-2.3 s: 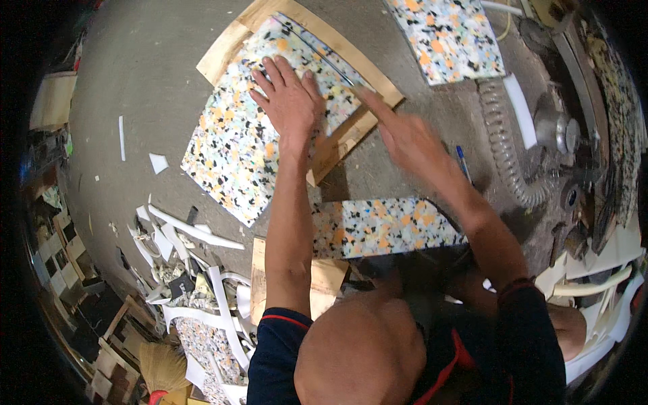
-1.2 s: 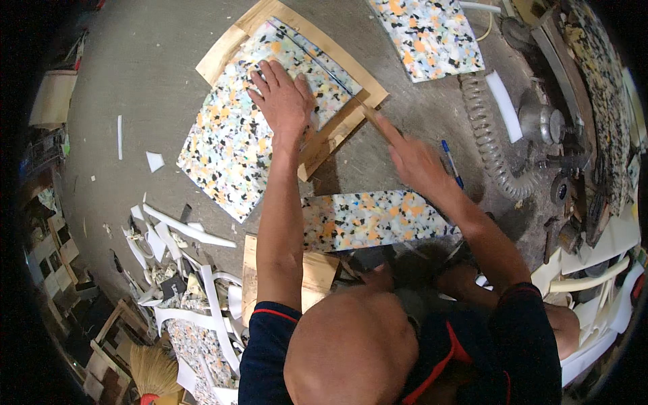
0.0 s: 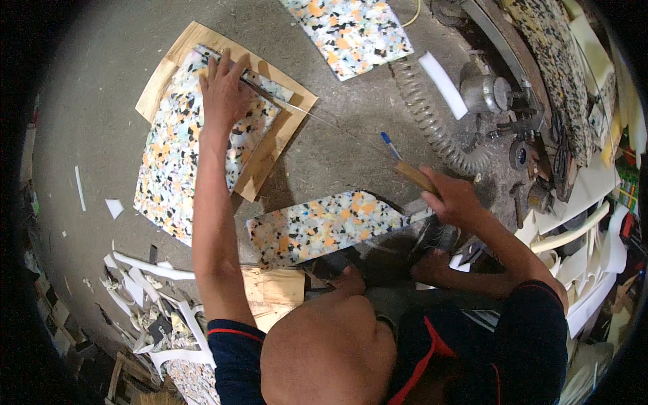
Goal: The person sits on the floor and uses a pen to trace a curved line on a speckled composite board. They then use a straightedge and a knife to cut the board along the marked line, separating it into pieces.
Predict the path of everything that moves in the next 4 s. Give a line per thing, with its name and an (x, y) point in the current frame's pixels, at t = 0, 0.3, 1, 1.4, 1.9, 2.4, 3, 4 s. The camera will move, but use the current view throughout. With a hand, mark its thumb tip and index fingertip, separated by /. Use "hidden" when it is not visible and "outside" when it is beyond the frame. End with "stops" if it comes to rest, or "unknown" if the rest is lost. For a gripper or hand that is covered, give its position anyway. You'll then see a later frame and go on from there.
long knife with wooden handle: (361, 141) (397, 134) (378, 126) (395, 141) (395, 141) (395, 141) (395, 141) hidden
blue pen: (392, 147) (392, 147) (392, 147) (346, 117) hidden hidden (376, 147) (376, 147)
rectangular speckled foam board: (190, 147) (190, 147) (190, 147) (190, 147) (190, 147) (199, 144) (133, 110) (228, 241)
speckled foam piece with curved, tapered end: (322, 227) (322, 227) (331, 237) (326, 232) (293, 300) (363, 334) (405, 377) outside
narrow speckled foam strip: (251, 78) (278, 124) (328, 208) (285, 228) (256, 328) (356, 362) outside outside
left hand: (236, 84)/(239, 59) (255, 9)/outside (332, 234)/(318, 203) (304, 255)/(288, 232) (300, 313)/(275, 303) (377, 355)/(361, 358) (403, 380)/(390, 384) outside
right hand: (428, 196)/(425, 165) (457, 184)/(460, 165) (421, 158)/(428, 141) (353, 105)/(356, 93) (321, 130)/(297, 114) (255, 93)/(239, 81) (76, 143)/(76, 116) outside

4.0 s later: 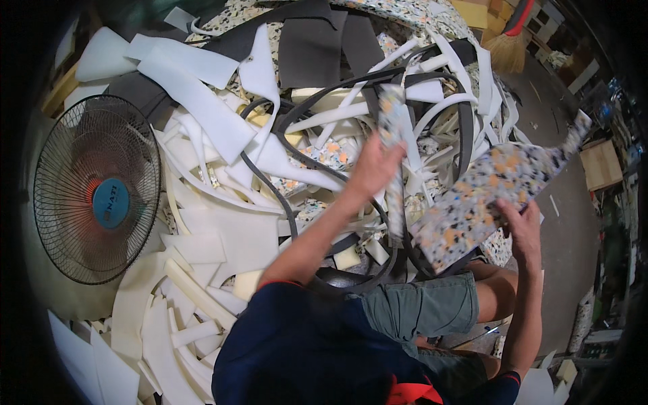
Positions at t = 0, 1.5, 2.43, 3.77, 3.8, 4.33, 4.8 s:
speckled foam piece with curved, tapered end: (484, 200) (558, 186) (458, 28) hidden hidden hidden hidden
narrow speckled foam strip: (394, 152) (279, 107) (270, 103) stops
large speckled foam sheet: (405, 12) (405, 12) (405, 12) outside outside outside outside
left hand: (403, 139)/(395, 129) (306, 139)/(293, 129) (301, 157)/(274, 147) (302, 169)/(285, 157) (302, 169)/(286, 158) (301, 171)/(275, 162) (301, 175)/(270, 160)
right hand: (498, 203)/(503, 195) (591, 192)/(581, 196) (467, 17)/(485, 11) outside outside outside outside

